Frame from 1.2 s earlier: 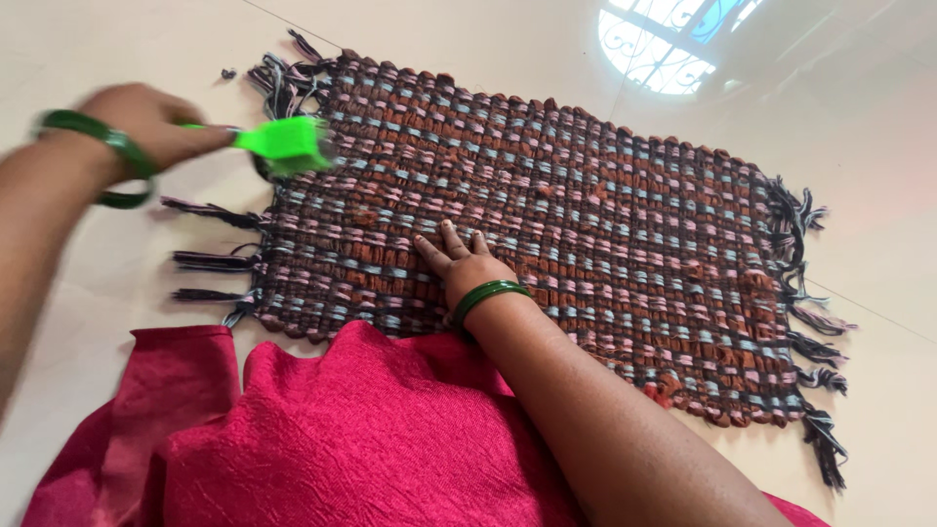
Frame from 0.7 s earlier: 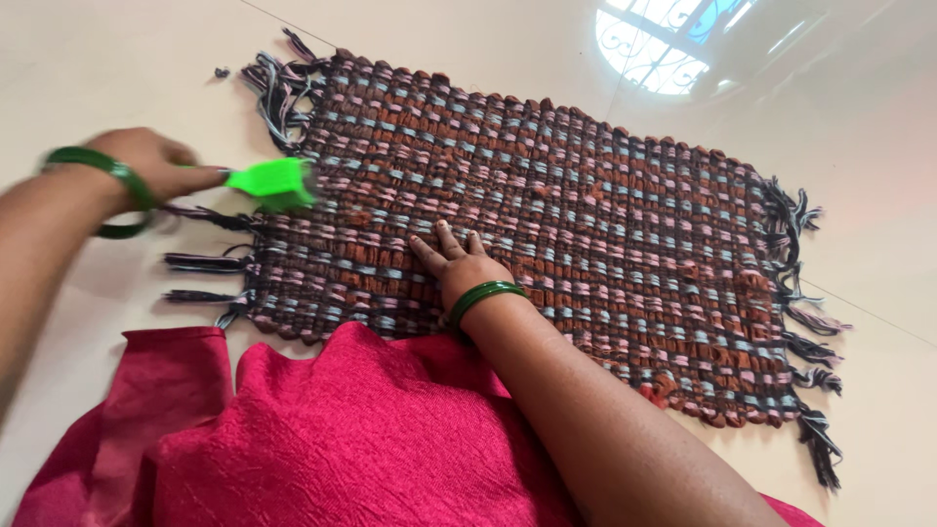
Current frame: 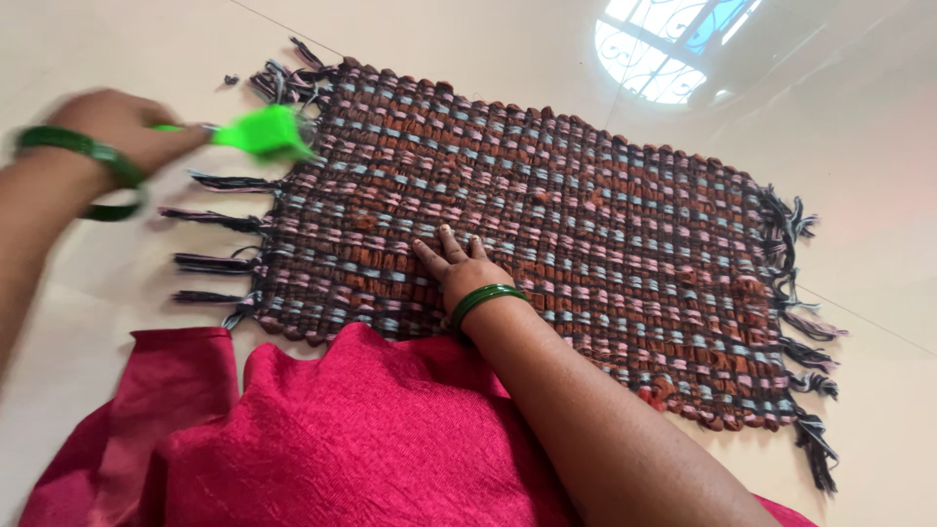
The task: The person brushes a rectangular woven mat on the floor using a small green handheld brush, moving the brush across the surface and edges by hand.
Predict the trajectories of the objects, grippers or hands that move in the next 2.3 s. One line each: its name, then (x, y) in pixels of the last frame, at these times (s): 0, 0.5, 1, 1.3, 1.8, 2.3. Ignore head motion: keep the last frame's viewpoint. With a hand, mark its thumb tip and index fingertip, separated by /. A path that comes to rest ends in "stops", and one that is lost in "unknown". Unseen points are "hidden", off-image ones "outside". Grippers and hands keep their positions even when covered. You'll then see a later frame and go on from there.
small green handheld brush: (255, 132) (346, 191) (413, 156) (438, 190) (385, 199) (431, 200)
left hand: (207, 141)/(176, 142) (314, 190)/(285, 174) (392, 152)/(346, 134) (417, 191)/(373, 174) (362, 198)/(310, 173) (419, 185)/(382, 167)
right hand: (445, 325)/(414, 243) (444, 325)/(409, 244) (446, 313)/(415, 254) (462, 268)/(472, 225) (465, 293)/(464, 207) (470, 265)/(460, 206)

